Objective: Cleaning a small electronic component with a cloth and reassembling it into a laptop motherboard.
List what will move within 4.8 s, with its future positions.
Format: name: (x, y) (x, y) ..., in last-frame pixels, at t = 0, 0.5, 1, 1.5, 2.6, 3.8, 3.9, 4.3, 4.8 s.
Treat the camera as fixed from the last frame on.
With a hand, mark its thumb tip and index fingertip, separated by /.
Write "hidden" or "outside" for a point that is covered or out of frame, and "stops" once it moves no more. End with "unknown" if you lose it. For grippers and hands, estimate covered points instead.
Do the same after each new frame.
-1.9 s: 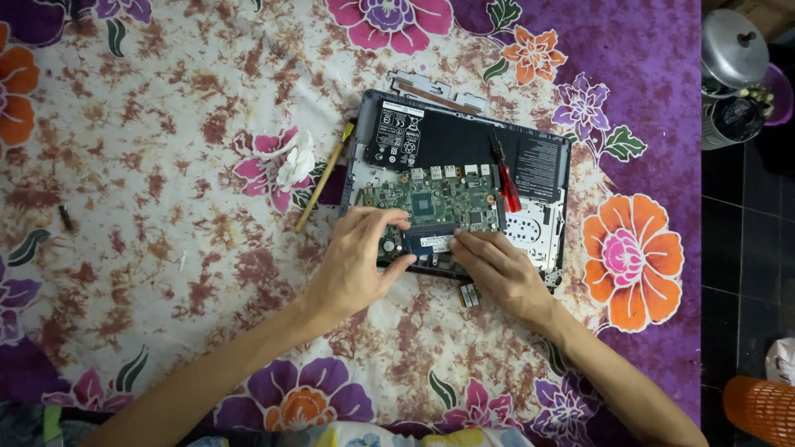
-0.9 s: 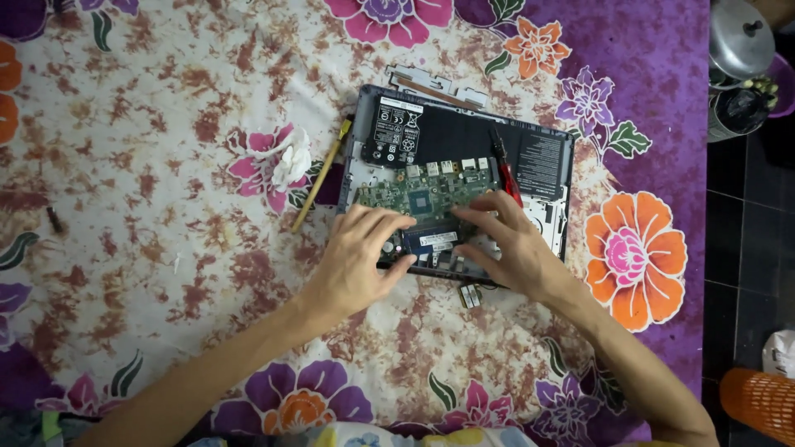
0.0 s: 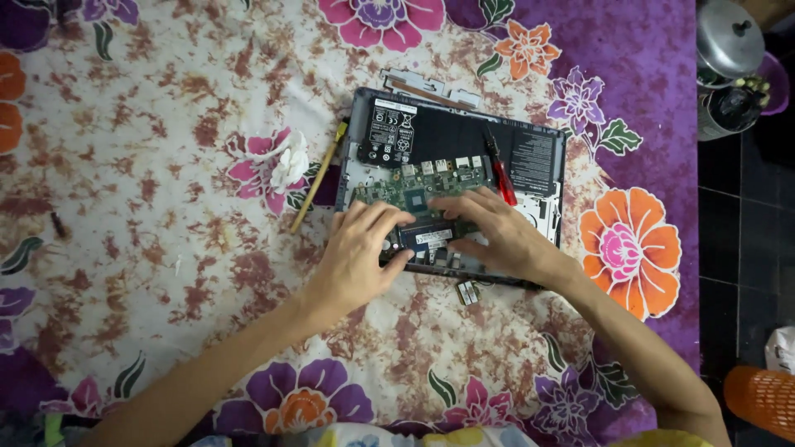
silver heatsink plate with copper pipe: (431, 92) (431, 92) (431, 92) (431, 92) (462, 42) (464, 147) (454, 140) (452, 154) (443, 153)
white cleaning cloth: (289, 163) (289, 163) (289, 163) hidden (304, 128) (522, 167) (534, 156) (533, 151) (433, 172)
left hand: (407, 254)/(410, 221) (410, 251)/(409, 228) (404, 245)/(406, 226) (340, 163)/(343, 152) (279, 143)/(289, 126) (458, 131)/(435, 190) (432, 131)/(435, 176) (442, 154)/(449, 138) (450, 194)/(443, 166)
right hand: (452, 243)/(427, 203) (459, 239)/(433, 203) (461, 249)/(448, 212) (514, 170)/(511, 142) (486, 71)/(484, 35) (479, 173)/(482, 144) (502, 164)/(496, 129) (535, 187)/(522, 138) (449, 178)/(432, 162)

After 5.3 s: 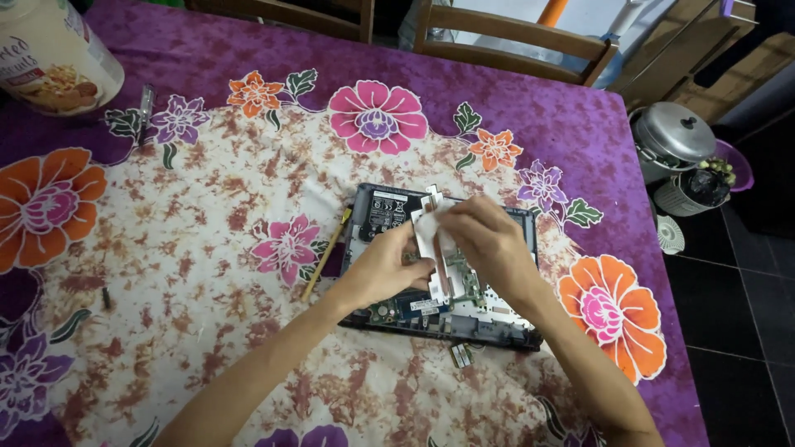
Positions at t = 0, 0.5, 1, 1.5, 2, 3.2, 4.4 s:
silver heatsink plate with copper pipe: (439, 252) (433, 249) (433, 249) (439, 272) (437, 260) (432, 253) (435, 259)
white cleaning cloth: (430, 231) (436, 271) (440, 279) (445, 262) (440, 266) (445, 290) (449, 279)
left hand: (434, 264)/(435, 235) (433, 268)/(435, 236) (429, 270)/(430, 246) (437, 292)/(437, 270) (431, 281)/(435, 255) (427, 273)/(434, 252) (427, 273)/(436, 250)
right hand: (445, 223)/(436, 226) (434, 260)/(435, 265) (431, 258)/(434, 270) (442, 242)/(437, 244) (437, 254)/(433, 257) (435, 262)/(431, 263) (442, 260)/(435, 258)

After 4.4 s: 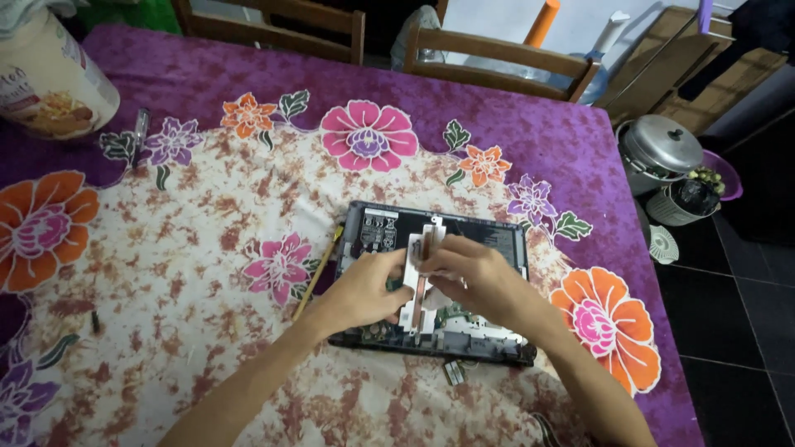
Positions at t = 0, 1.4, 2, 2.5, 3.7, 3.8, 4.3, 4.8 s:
silver heatsink plate with copper pipe: (424, 276) (422, 275) (422, 279) (422, 291) (410, 238) (411, 239) (410, 236) (399, 262)
white cleaning cloth: (437, 296) (434, 287) (441, 269) (436, 283) (429, 291) (419, 313) (427, 342) (424, 271)
left hand: (415, 289)/(425, 266) (417, 292)/(425, 275) (413, 291)/(421, 276) (413, 301)/(417, 295) (401, 258)/(402, 236) (405, 260)/(406, 233) (404, 258)/(403, 234) (388, 216)/(425, 260)
right hand: (430, 277)/(423, 275) (429, 268)/(423, 270) (446, 255)/(440, 258) (436, 269)/(433, 268) (427, 272)/(424, 272) (413, 287)/(405, 285) (419, 321)/(413, 323) (427, 271)/(426, 273)

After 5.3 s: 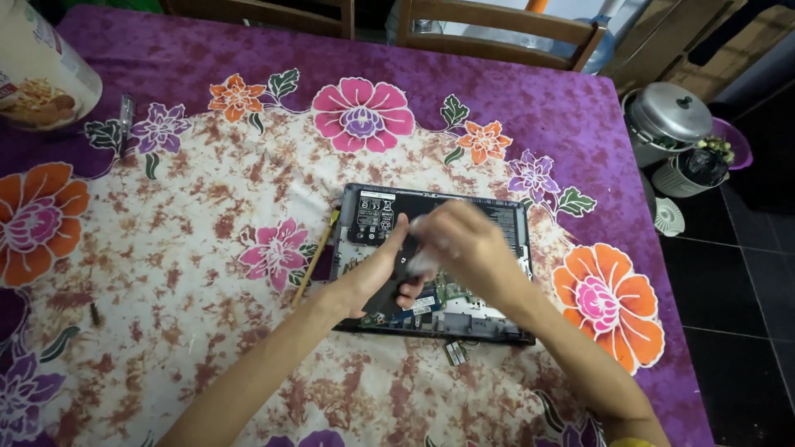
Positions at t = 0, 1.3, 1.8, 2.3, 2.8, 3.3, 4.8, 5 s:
silver heatsink plate with copper pipe: (397, 266) (401, 253) (394, 252) (409, 251) (407, 252) (404, 258) (384, 267) (332, 254)
white cleaning cloth: (424, 257) (433, 254) (414, 282) (418, 273) (422, 264) (426, 255) (420, 272) (403, 259)
left hand: (403, 215)/(422, 274) (383, 203)/(414, 254) (386, 200)/(419, 256) (406, 199)/(454, 252) (399, 204)/(444, 257) (405, 202)/(447, 240) (396, 211)/(431, 252) (314, 201)/(386, 239)
right hand: (423, 240)/(417, 239) (439, 234)/(432, 232) (415, 263)/(412, 257) (391, 311)/(388, 315) (401, 291)/(398, 294) (434, 228)/(426, 221) (422, 243)/(414, 238) (407, 238)/(402, 228)

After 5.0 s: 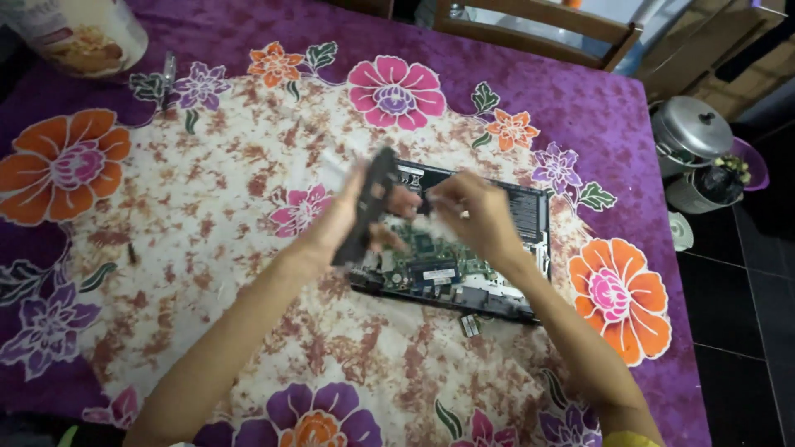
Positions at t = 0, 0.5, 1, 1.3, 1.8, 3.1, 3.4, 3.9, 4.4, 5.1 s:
silver heatsink plate with copper pipe: (369, 209) (294, 188) (395, 196) (455, 205) (442, 225) (456, 219) (455, 216) (434, 228) stops
white cleaning cloth: (432, 223) (368, 216) (304, 208) stops
left hand: (359, 154)/(419, 201) (277, 147)/(339, 173) (374, 173)/(382, 186) (425, 196)/(430, 196) (408, 226)/(409, 222) (381, 230)/(390, 215) (385, 236)/(394, 224) (384, 245)/(391, 234) stops
right hand: (435, 206)/(432, 196) (317, 191)/(318, 201) (405, 272)/(410, 199) (464, 239)/(465, 205) (473, 250)/(469, 217) (500, 218)/(495, 196) (505, 214)/(504, 190) (476, 230)/(477, 208) (475, 232)/(477, 211) (475, 247)/(475, 229)

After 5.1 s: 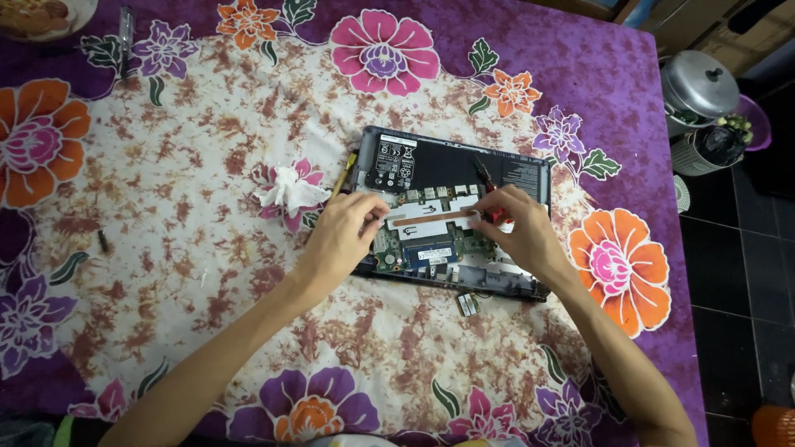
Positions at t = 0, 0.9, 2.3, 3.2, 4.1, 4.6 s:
open laptop chassis: (451, 214) (451, 214) (451, 214) (476, 219) (450, 214) (450, 214)
red-handled screwdriver: (491, 191) (491, 191) (491, 191) (491, 191) (495, 194) (510, 209)
left hand: (378, 226)/(386, 217) (391, 241)/(385, 236) (334, 254)/(356, 194) (349, 220)/(353, 194) (341, 207)/(350, 182) (426, 200)/(442, 184)
right hand: (475, 225)/(475, 206) (478, 233)/(474, 228) (490, 223)/(485, 217) (553, 200)/(576, 172) (490, 212)/(503, 196) (526, 201)/(501, 191)

